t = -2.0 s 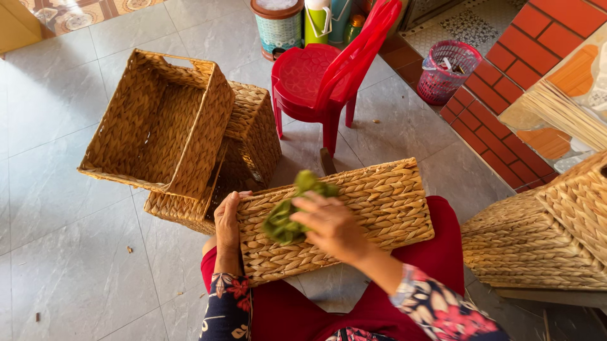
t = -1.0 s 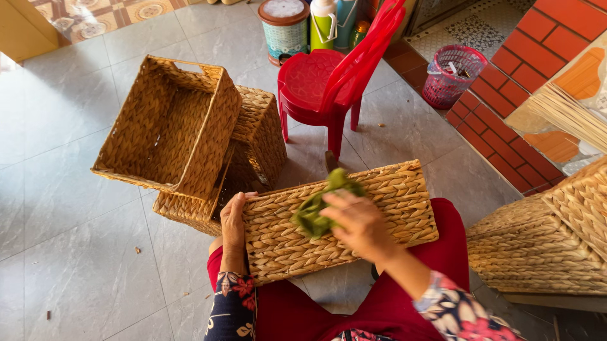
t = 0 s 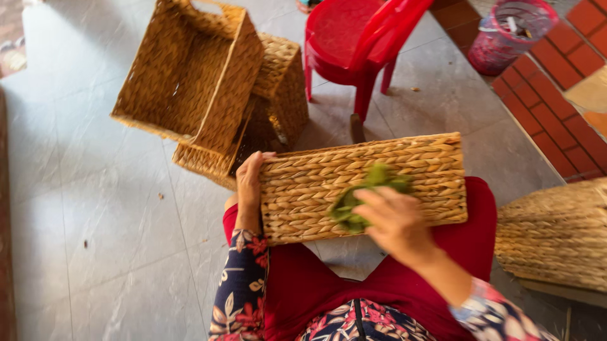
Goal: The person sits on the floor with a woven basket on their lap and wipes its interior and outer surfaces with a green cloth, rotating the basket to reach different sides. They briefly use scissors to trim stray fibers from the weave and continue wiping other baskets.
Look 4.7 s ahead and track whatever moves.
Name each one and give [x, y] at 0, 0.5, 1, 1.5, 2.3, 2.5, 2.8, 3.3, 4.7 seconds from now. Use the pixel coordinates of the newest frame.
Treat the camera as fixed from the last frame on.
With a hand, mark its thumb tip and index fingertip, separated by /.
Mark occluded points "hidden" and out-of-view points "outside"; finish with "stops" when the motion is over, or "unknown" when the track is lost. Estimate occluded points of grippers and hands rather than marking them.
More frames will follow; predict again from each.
green cloth: [368, 197] [346, 209] [388, 212] [313, 215] [368, 211] [293, 213] [390, 196] [290, 192] [465, 197]
left hand: [257, 151]/[274, 155] [263, 150]/[278, 154] [263, 150]/[279, 153] [257, 146]/[274, 150] [249, 155]/[264, 161] [243, 156]/[260, 162] [247, 157]/[262, 163] [244, 155]/[261, 162] [290, 139]/[293, 129]
right hand: [373, 225]/[363, 211] [334, 241]/[325, 232] [385, 236]/[381, 229] [302, 251]/[296, 236] [341, 247]/[338, 230] [281, 261]/[271, 241] [380, 221]/[379, 207] [274, 230]/[268, 208] [442, 220]/[444, 209]

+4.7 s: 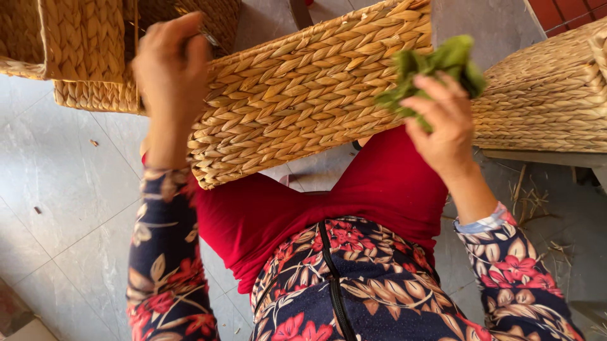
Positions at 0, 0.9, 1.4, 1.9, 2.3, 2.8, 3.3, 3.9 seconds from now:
woven rectangular basket: [308, 93] [365, 48] [335, 106] [328, 110] [340, 108] [344, 122] [344, 120] [333, 124]
green cloth: [434, 80] [559, 68] [465, 100] [442, 106] [296, 159] [447, 80] [454, 103] [438, 87]
left hand: [201, 39]/[201, 23] outside [169, 55]/[204, 82] [185, 76]/[199, 106] [219, 91]/[216, 115] [240, 81]/[240, 99] [331, 116]/[349, 108] [279, 70]/[272, 87]
right hand: [408, 112]/[409, 100] [602, 66]/outside [465, 103]/[468, 80] [428, 133]/[450, 106] [260, 212]/[236, 205] [430, 107]/[438, 89] [444, 123]/[461, 92] [399, 126]/[410, 101]

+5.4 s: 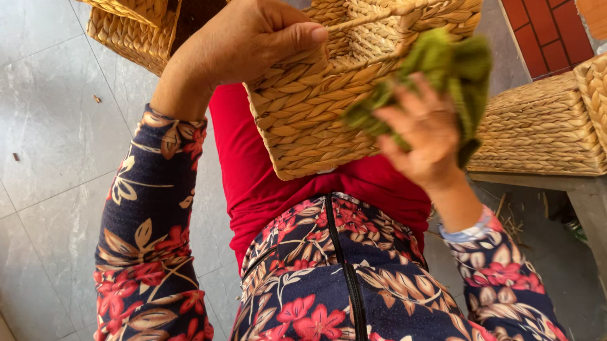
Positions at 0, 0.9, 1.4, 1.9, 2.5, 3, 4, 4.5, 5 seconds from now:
woven rectangular basket: [360, 87] [357, 84] [356, 76] [363, 81] [352, 82] [357, 93] [356, 82] [358, 80] [362, 70]
green cloth: [432, 93] [420, 76] [336, 119] [442, 54] [313, 134] [434, 97] [414, 92] [387, 85] [333, 115]
left hand: [318, 36]/[306, 55] [319, 37]/[314, 47] [312, 34]/[292, 53] [319, 34]/[302, 48] [310, 35]/[284, 54] [316, 31]/[312, 34] [319, 24]/[296, 47] [318, 23]/[299, 51] [328, 23]/[313, 48]
right hand: [380, 129]/[381, 109] [376, 115]/[377, 92] [277, 167]/[265, 145] [403, 81]/[409, 54] [282, 186]/[258, 166] [392, 135]/[398, 114] [350, 135]/[353, 106] [343, 125]/[331, 100] [277, 159]/[258, 136]

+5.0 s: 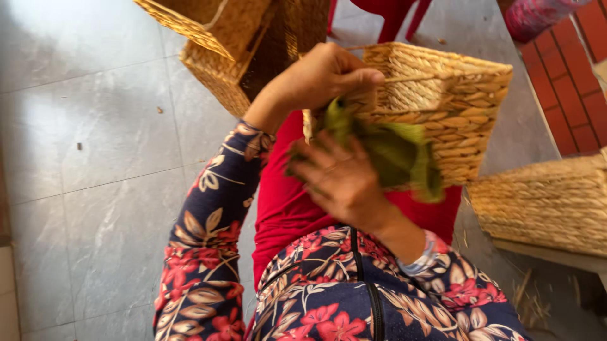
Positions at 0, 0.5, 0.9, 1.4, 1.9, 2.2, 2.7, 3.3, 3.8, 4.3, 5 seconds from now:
woven rectangular basket: [403, 118] [408, 117] [410, 116] [414, 114] [405, 118] [378, 124] [411, 102] [396, 111] [391, 111] [381, 109] [380, 106]
green cloth: [372, 152] [475, 138] [390, 172] [487, 160] [483, 170] [511, 147] [504, 165] [492, 160] [501, 124] [340, 90] [460, 88]
left hand: [381, 78]/[363, 96] [392, 87]/[384, 90] [392, 81]/[389, 80] [404, 76]/[407, 75] [450, 67]/[430, 71] [357, 49]/[357, 67] [260, 56]/[273, 56] [267, 44]/[283, 27] [274, 42]/[288, 33] [283, 49]/[288, 32] [260, 62]/[270, 42]
right hand: [315, 182]/[304, 159] [428, 159]/[432, 139] [342, 195]/[337, 178] [463, 170]/[479, 155] [489, 166]/[499, 145] [542, 139]/[541, 115] [561, 105]/[535, 84] [522, 90]/[514, 87] [520, 94]/[520, 86] [291, 117]/[289, 84] [409, 81]/[430, 54]

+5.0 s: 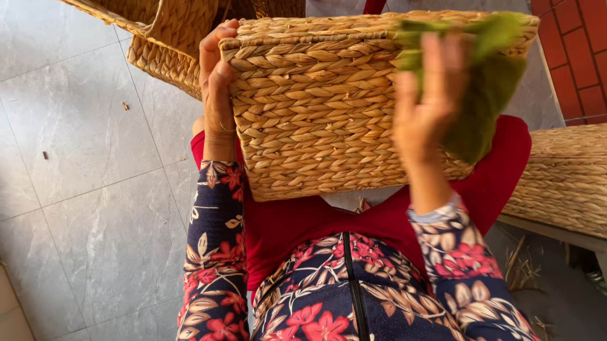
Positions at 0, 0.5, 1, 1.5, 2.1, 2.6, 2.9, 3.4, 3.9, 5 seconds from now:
green cloth: [463, 81] [367, 71] [434, 90] [324, 141] [323, 142] [323, 141] [324, 140] [347, 136] [460, 111] [408, 119]
left hand: [222, 67]/[230, 37] [189, 64]/[222, 40] [224, 50]/[236, 32] [215, 65]/[223, 41] [223, 73]/[221, 42] [221, 70]/[220, 38] [211, 69]/[222, 38] [207, 68]/[228, 38] [212, 64]/[232, 33] [217, 65]/[231, 35]
right hand: [403, 71]/[428, 38] [324, 92]/[322, 59] [368, 100]/[383, 71] [275, 186]/[256, 167] [276, 187]/[256, 169] [275, 187]/[256, 169] [276, 187]/[258, 167] [303, 176]/[288, 156] [419, 124]/[432, 99] [370, 141]/[371, 119]

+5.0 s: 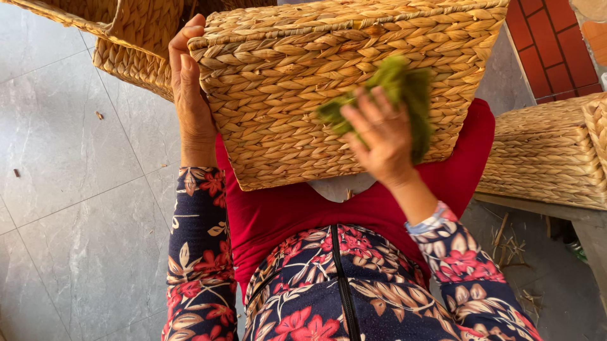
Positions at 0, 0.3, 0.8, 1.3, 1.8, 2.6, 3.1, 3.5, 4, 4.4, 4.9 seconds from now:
woven rectangular basket: [345, 93] [345, 93] [343, 92] [348, 91] [351, 91] [346, 93] [346, 91] [345, 93] [353, 89] [359, 84] [353, 89]
green cloth: [384, 106] [440, 96] [300, 132] [451, 86] [312, 116] [348, 98] [449, 27] [378, 72] [366, 80] [432, 76] [317, 76]
left hand: [186, 61]/[198, 30] [189, 61]/[198, 30] [186, 61]/[194, 31] [200, 58]/[204, 31] [235, 76]/[202, 35] [197, 53]/[203, 27] [198, 49]/[208, 21] [191, 51]/[204, 24] [191, 49]/[208, 26] [197, 46]/[219, 27] [182, 58]/[205, 28]
right hand: [350, 131]/[349, 108] [398, 105]/[412, 77] [261, 178]/[240, 156] [412, 95]/[429, 68] [268, 159]/[250, 135] [285, 125]/[284, 96] [415, 51]/[428, 18] [323, 87]/[329, 54] [335, 110]/[331, 86] [382, 82]/[398, 50] [281, 106]/[269, 78]

